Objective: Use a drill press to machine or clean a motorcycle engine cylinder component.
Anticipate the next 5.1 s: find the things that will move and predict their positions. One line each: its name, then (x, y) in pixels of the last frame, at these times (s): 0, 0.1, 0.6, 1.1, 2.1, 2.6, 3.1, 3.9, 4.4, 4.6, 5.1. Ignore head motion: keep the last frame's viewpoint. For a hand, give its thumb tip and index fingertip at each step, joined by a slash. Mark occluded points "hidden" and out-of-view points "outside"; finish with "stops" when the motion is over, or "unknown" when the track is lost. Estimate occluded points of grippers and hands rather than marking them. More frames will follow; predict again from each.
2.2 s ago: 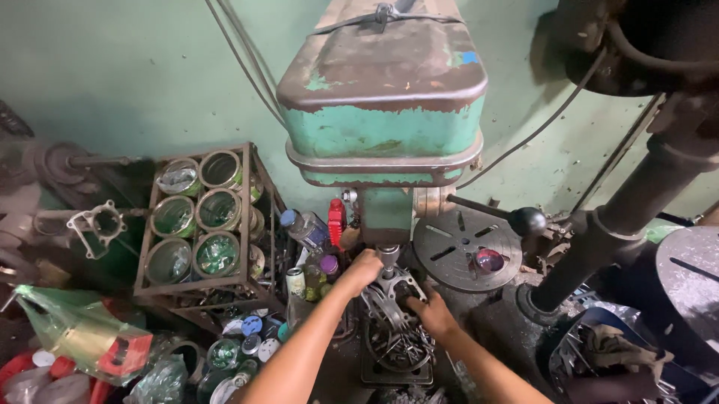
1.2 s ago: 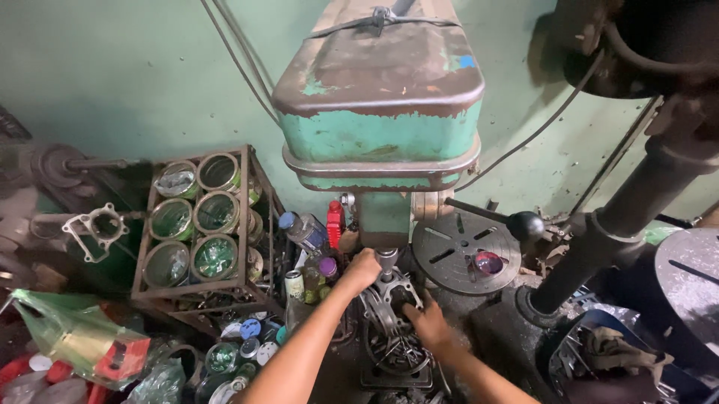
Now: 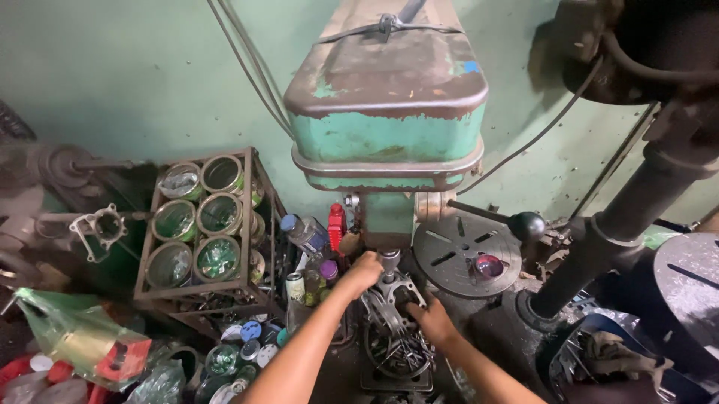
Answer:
finned metal engine cylinder head: (392, 305) (392, 306) (393, 307) (392, 302) (391, 303) (389, 305) (394, 307) (410, 298) (391, 305) (394, 307) (398, 310)
steel combination wrench: hidden hidden hidden hidden hidden (495, 291) (536, 306) (362, 354) (422, 325) (456, 285) (476, 320)
left hand: (380, 262)/(380, 259) (388, 260)/(388, 263) (385, 263)/(381, 261) (330, 192)/(333, 193) (366, 277)/(394, 286) (366, 275)/(399, 281) (366, 277)/(401, 283) (385, 308)/(377, 309) (359, 287)/(383, 291) (360, 288)/(384, 286) (365, 285)/(386, 288)
right hand: (408, 306)/(413, 289) (408, 309)/(416, 288) (409, 309)/(416, 290) (410, 302)/(415, 285) (411, 300)/(417, 296) (531, 258)/(521, 264) (557, 284)/(529, 288) (346, 340)/(348, 327) (405, 296)/(394, 296) (493, 268)/(471, 272) (484, 295)/(468, 310)

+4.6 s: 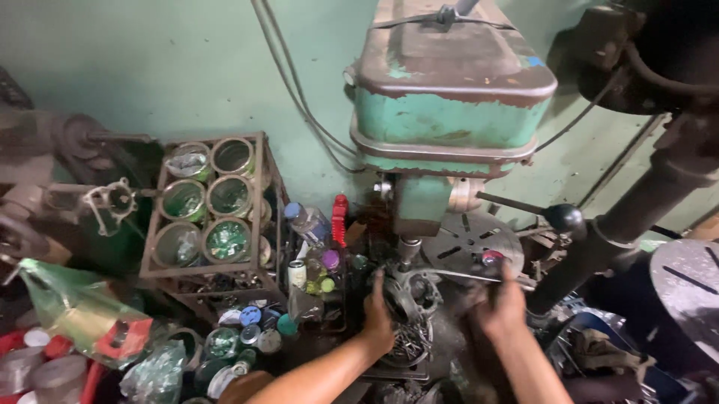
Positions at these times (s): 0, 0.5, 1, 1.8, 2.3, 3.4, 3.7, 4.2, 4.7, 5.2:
finned metal engine cylinder head: (410, 295) (414, 298) (415, 298) (417, 296) (412, 294) (412, 339) (427, 322) (405, 311) (406, 297) (408, 294)
steel combination wrench: (472, 277) (494, 309) (495, 315) (472, 285) (400, 341) hidden hidden hidden hidden hidden
left hand: (378, 274)/(400, 275) (383, 273)/(402, 277) (384, 272)/(408, 274) (389, 269)/(410, 273) (402, 293)/(420, 301) (400, 288)/(422, 323) (399, 292)/(424, 305) (380, 284)/(398, 293) (385, 271)/(401, 282) (384, 271)/(403, 279)
right hand: (509, 262)/(488, 264) (503, 286)/(486, 299) (499, 296)/(479, 311) (467, 269)/(451, 275) (382, 333)/(390, 334) (442, 331)/(428, 342) (445, 329)/(426, 341) (421, 319)/(417, 314) (421, 314)/(422, 307) (421, 309)/(423, 298)

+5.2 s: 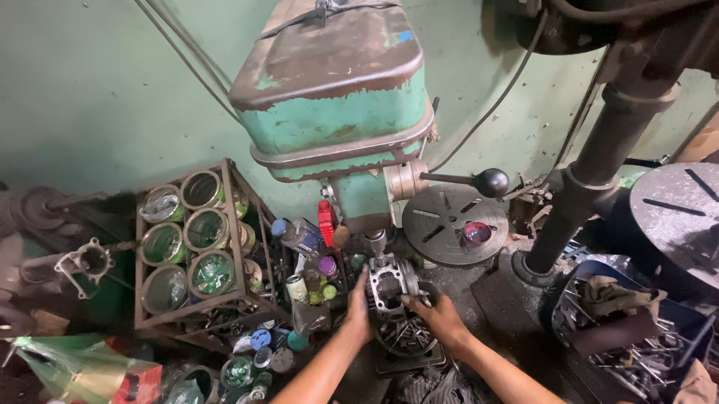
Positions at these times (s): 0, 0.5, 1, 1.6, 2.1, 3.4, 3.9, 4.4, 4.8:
steel combination wrench: hidden hidden hidden hidden (469, 296) (422, 310) (354, 314) (358, 313) (436, 286)
left hand: (365, 269)/(388, 272) (365, 269)/(388, 271) (365, 269)/(387, 270) (365, 272)/(388, 268) (365, 271)/(385, 270) (362, 271)/(386, 274) (366, 274)/(385, 273) (360, 282)/(376, 281) (362, 271)/(382, 269)
right hand: (406, 300)/(409, 288) (407, 301)/(409, 287) (408, 300)/(410, 287) (407, 311)/(412, 293) (462, 251)/(444, 271) (406, 297)/(401, 287) (342, 316)/(351, 308) (344, 311)/(356, 305) (416, 268)/(404, 267)

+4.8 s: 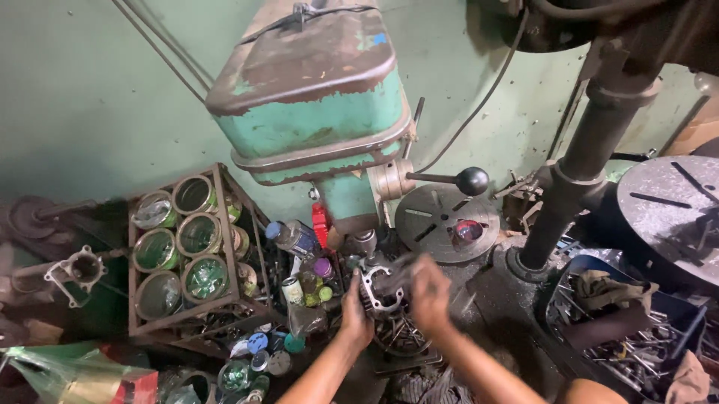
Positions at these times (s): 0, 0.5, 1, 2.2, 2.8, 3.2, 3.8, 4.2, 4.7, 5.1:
steel combination wrench: (429, 286) (429, 235) (423, 240) (466, 232) (438, 245) (432, 248) (462, 219) hidden hidden hidden
left hand: (356, 272)/(377, 269) (362, 269)/(380, 272) (365, 271)/(387, 271) (365, 269)/(385, 271) (364, 271)/(385, 272) (365, 267)/(387, 269) (363, 272)/(383, 275) (360, 276)/(361, 271) (304, 145)/(297, 131) (295, 172)/(285, 158)
right hand: (408, 268)/(397, 268) (437, 224)/(431, 223) (430, 228)/(421, 233) (460, 217)/(450, 222) (443, 242)/(433, 243) (439, 231)/(433, 229) (475, 198)/(463, 208) (410, 296)/(419, 281) (397, 295)/(400, 286) (398, 296)/(398, 287)

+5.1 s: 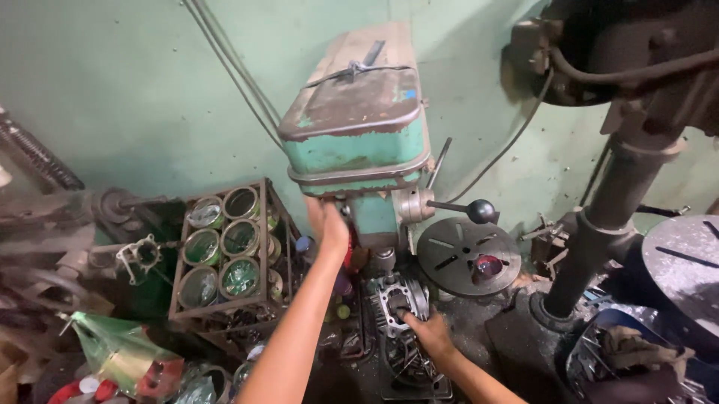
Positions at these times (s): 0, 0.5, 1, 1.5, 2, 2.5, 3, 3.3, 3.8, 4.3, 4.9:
finned metal engine cylinder head: (400, 305) (401, 304) (402, 302) (403, 304) (405, 302) (397, 296) (402, 294) (400, 299) (412, 297) (399, 296) (399, 296)
left hand: (326, 189)/(320, 177) (388, 262)/(390, 274) (406, 264)/(401, 263) (406, 266)/(401, 266) (391, 288)/(381, 286) (496, 273)/(489, 256) (487, 273)/(483, 262) (498, 270)/(489, 255) (414, 301)/(412, 285) (368, 287)/(386, 288) (366, 285)/(375, 287)
right hand: (404, 313)/(406, 305) (402, 310)/(411, 304) (402, 313)/(412, 300) (403, 314)/(413, 300) (404, 313)/(417, 297) (406, 324)/(409, 309) (403, 316)/(413, 321) (404, 318)/(413, 313) (408, 309)/(412, 297) (403, 303)/(409, 293) (404, 302)/(409, 292)

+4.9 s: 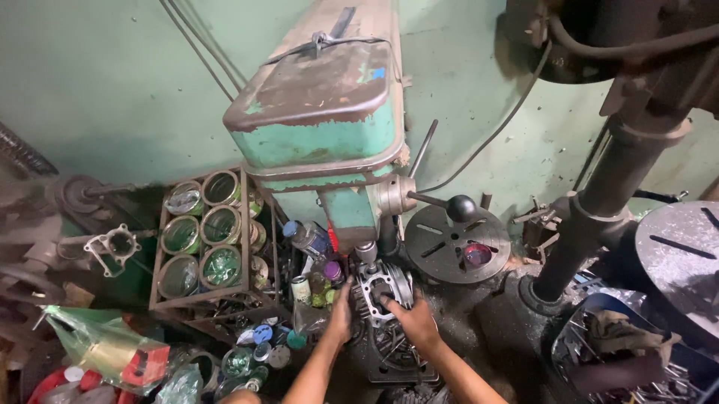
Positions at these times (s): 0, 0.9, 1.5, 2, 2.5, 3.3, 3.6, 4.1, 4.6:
left hand: (348, 280)/(359, 280) (386, 249)/(391, 251) (388, 249)/(388, 249) (388, 251)/(390, 251) (390, 253)/(389, 250) (387, 250)/(390, 250) (386, 252)/(391, 256) stops

